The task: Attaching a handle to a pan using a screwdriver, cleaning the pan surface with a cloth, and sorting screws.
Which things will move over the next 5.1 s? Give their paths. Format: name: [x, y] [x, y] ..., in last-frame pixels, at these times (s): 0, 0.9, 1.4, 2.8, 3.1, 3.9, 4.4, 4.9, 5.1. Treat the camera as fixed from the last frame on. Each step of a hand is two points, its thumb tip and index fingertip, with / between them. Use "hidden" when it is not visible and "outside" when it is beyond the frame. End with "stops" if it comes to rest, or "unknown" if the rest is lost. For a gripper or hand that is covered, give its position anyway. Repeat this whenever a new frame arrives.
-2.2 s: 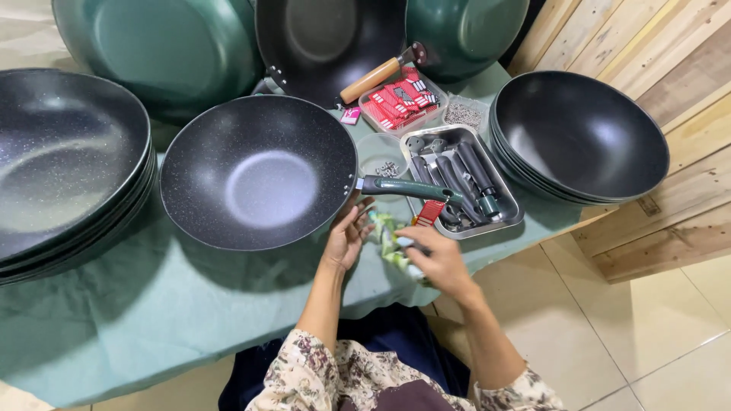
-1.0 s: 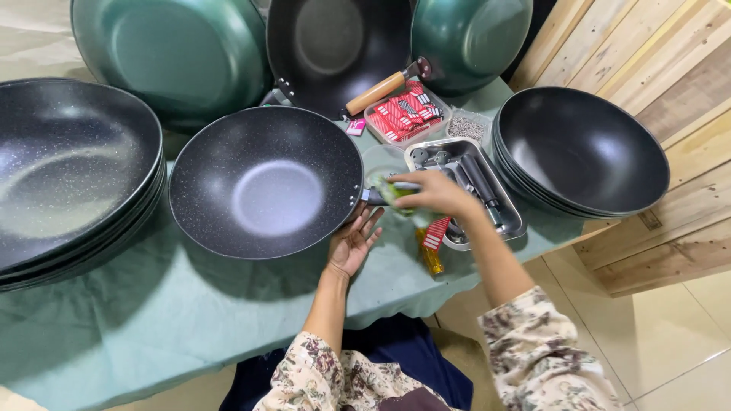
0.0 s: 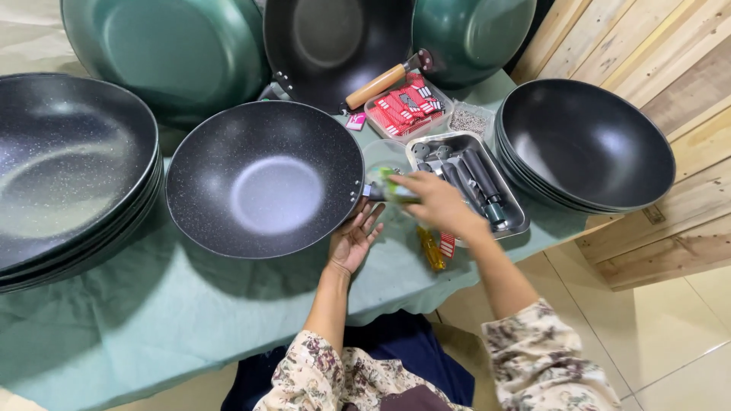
green patterned cloth: [394, 187] [431, 199] [375, 187] [386, 193] [430, 197] [410, 183] [409, 183] [400, 193] [406, 210]
left hand: [362, 217]/[366, 197] [363, 219]/[366, 199] [361, 216]/[364, 200] [364, 219]/[366, 200] [366, 220]/[367, 201] [365, 229]/[378, 218] [350, 226]/[347, 216] [358, 195]/[358, 174] [355, 188]/[356, 168]
right hand: [403, 208]/[389, 178] [420, 207]/[418, 183] [372, 206]/[365, 179] [370, 200]/[372, 176] [415, 204]/[418, 186] [405, 200]/[401, 174] [411, 200]/[403, 176] [407, 212]/[390, 196] [416, 227]/[393, 212]

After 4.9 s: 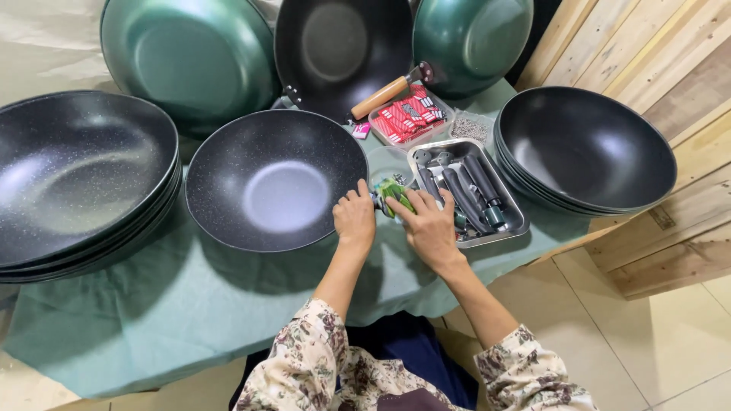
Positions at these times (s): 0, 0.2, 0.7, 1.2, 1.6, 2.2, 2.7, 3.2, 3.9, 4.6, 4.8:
green wok with speckled black interior and tagged handle: [278, 180] [276, 183] [279, 186] [302, 187] [300, 165] [270, 172] [270, 177] [269, 172] [270, 165] [268, 175] [267, 172]
green patterned cloth: [394, 196] [397, 211] [397, 234] [410, 246] stops
left hand: [359, 200]/[359, 181] [356, 194]/[358, 175] [355, 207]/[358, 188] [372, 201]/[365, 163] [299, 163]/[292, 158] [188, 206]/[200, 205] [180, 206]/[199, 211] [182, 200]/[199, 205] [184, 188]/[209, 198] [186, 210]/[213, 215] [190, 216]/[214, 220]
right hand: [404, 216]/[387, 201] [411, 230]/[388, 214] [387, 248]/[396, 225] [361, 223]/[367, 209] [340, 207]/[351, 192] [358, 200]/[351, 199] [355, 205]/[362, 197] [347, 204]/[359, 195] [345, 194]/[357, 185] [347, 214]/[361, 191] [347, 223]/[357, 197]

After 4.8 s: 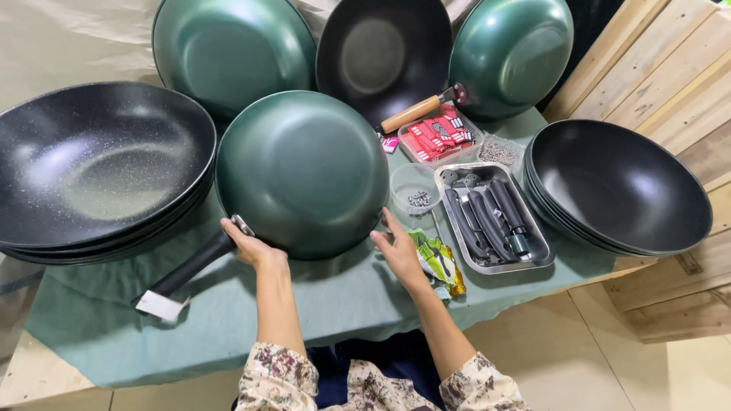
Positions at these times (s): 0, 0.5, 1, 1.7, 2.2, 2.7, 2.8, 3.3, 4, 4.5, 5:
green wok with speckled black interior and tagged handle: [302, 175] [295, 166] [302, 161] [299, 164] [299, 165] [303, 159] [306, 161] [312, 164] [299, 163] stops
green patterned cloth: [436, 261] [420, 255] [420, 264] [415, 230] [270, 166] [213, 178] [202, 176] [275, 79] [339, 110] [365, 169] [368, 197]
left hand: [225, 210]/[245, 216] [223, 224]/[247, 226] [238, 229]/[259, 228] [237, 229]/[260, 229] [237, 231]/[260, 229] [239, 229]/[261, 226] [244, 229]/[266, 226] [249, 239]/[261, 234] [238, 226]/[258, 229] [240, 225]/[262, 226] [242, 223]/[263, 224]
right hand: [372, 233]/[384, 208] [418, 255]/[419, 239] [405, 221]/[406, 205] [418, 245]/[419, 217] [272, 199]/[258, 191] [222, 221]/[209, 212] [213, 209]/[206, 205] [265, 69]/[264, 72] [338, 120]/[334, 101] [356, 181]/[358, 162] [361, 210]/[371, 187]

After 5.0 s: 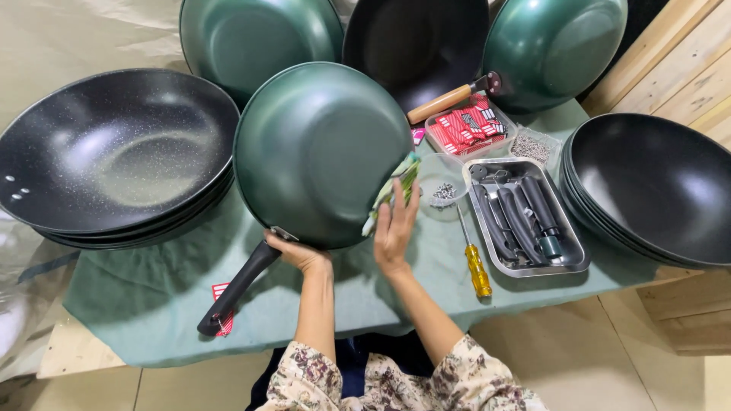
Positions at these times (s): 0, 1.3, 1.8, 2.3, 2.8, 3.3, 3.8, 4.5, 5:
green patterned cloth: [394, 192] [273, 185] [287, 137] [271, 138] [366, 178] [376, 211] [372, 211] [385, 183] [359, 183]
right hand: [386, 205]/[397, 181] [279, 223]/[263, 215] [277, 174]/[265, 158] [258, 176]/[252, 166] [349, 199]/[344, 183] [367, 229]/[380, 200] [357, 233]/[365, 210] [377, 197]/[383, 175] [343, 213]/[343, 191]

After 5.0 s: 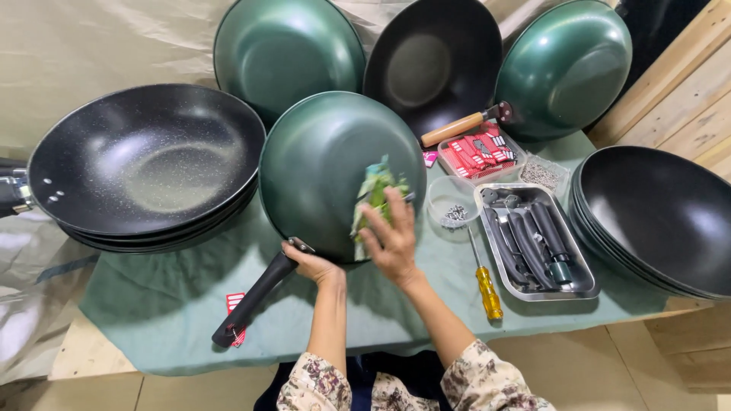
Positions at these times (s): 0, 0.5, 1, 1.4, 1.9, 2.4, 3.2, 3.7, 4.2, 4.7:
green patterned cloth: [378, 201] [353, 161] [362, 109] [330, 110] [267, 175] [298, 160] [375, 226] [375, 235] [386, 210] [401, 159]
right hand: [361, 229]/[363, 208] [337, 190]/[334, 166] [350, 117]/[353, 102] [320, 119]/[320, 109] [276, 219]/[263, 203] [284, 202]/[278, 182] [354, 262]/[351, 244] [354, 268]/[357, 243] [363, 237]/[370, 214] [390, 170]/[398, 148]

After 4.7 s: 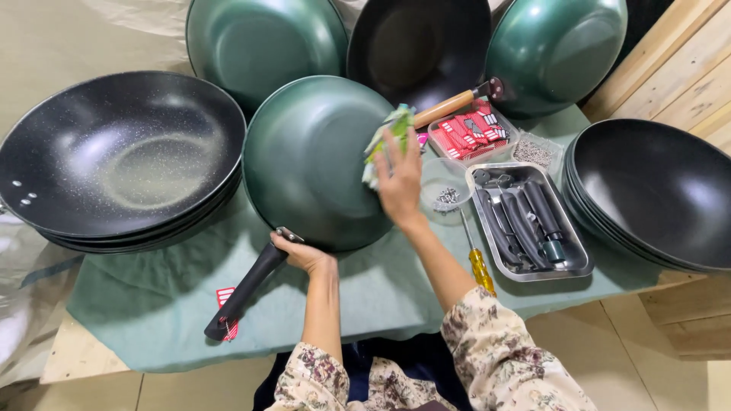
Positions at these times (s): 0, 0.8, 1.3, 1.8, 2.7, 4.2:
green wok with speckled black interior and tagged handle: [328, 164] [330, 165] [331, 165] [332, 166] [329, 167] [372, 221]
green patterned cloth: [388, 142] [341, 125] [296, 90] [332, 124] [374, 175] [356, 219]
left hand: [272, 221]/[294, 222] [272, 222]/[293, 222] [273, 223]/[296, 226] [272, 222]/[294, 226] [272, 227]/[295, 228] [271, 240]/[280, 251]
right hand: [377, 153]/[385, 129] [326, 152]/[325, 127] [282, 100]/[287, 95] [318, 147]/[318, 129] [358, 196]/[360, 174] [331, 238]/[333, 202]

